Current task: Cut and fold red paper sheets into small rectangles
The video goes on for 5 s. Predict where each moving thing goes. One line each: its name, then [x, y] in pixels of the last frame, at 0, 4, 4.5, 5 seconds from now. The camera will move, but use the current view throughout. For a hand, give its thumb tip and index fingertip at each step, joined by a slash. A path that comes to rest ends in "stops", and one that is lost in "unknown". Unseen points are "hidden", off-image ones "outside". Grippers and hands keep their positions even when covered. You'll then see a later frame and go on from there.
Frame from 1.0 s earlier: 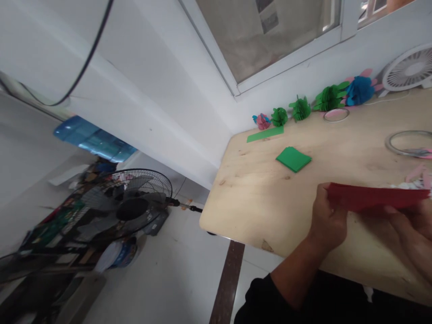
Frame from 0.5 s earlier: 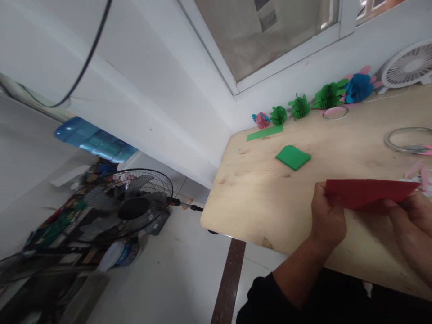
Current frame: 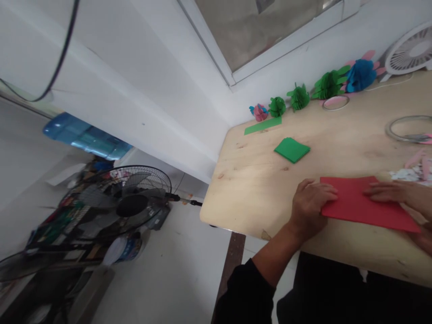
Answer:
red folded paper sheet: [365, 202] [353, 206] stops
left hand: [330, 202]/[342, 204] [365, 246]/[358, 212] stops

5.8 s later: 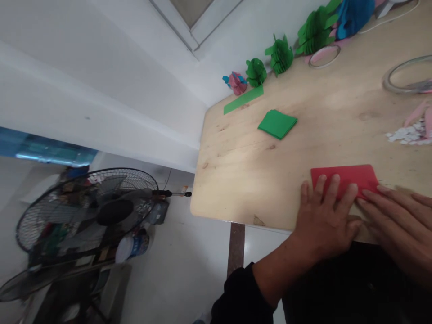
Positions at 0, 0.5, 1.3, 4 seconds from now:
left hand: [361, 223]/[355, 186] [363, 223]/[353, 187] [362, 222]/[352, 186] [337, 234]/[316, 198]
right hand: [381, 237]/[363, 207] [377, 229]/[361, 201] [380, 233]/[363, 207] [379, 226]/[365, 204]

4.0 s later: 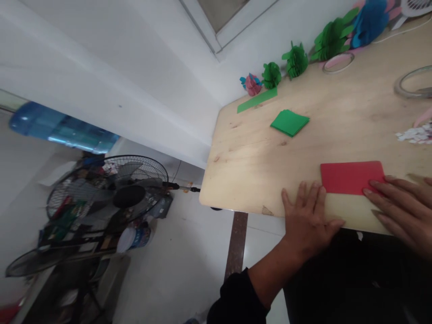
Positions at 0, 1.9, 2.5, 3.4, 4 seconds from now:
red folded paper sheet: [352, 177] [358, 184] [354, 179] [353, 176] [351, 175]
red folded paper piece: hidden [364, 168] [328, 143] [326, 139] [326, 139]
left hand: [343, 223]/[324, 190] [362, 172]/[352, 167] [325, 134]/[323, 133] [367, 226]/[359, 188] [362, 224]/[357, 188]
right hand: [384, 217]/[371, 194] [389, 195]/[384, 181] [388, 200]/[386, 191] [383, 200]/[372, 174] [384, 219]/[362, 191]

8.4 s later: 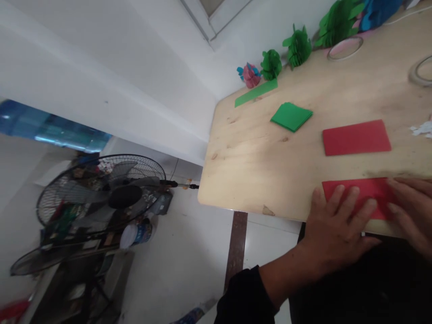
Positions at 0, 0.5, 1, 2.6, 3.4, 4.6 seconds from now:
red folded paper piece: [360, 197] [351, 197] [357, 199] [368, 202] [365, 203] [369, 205]
left hand: [382, 243]/[371, 203] [377, 237]/[374, 207] [373, 234]/[375, 205] [344, 229]/[351, 199] [333, 239]/[329, 208] [378, 234]/[364, 192]

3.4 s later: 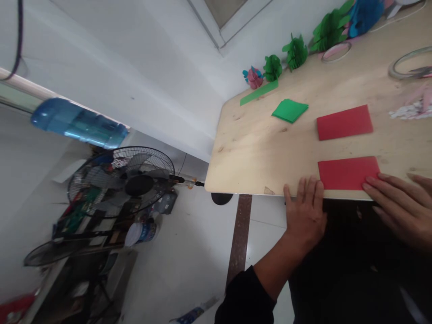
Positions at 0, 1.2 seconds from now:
left hand: [326, 212]/[321, 184] [361, 199]/[350, 166]

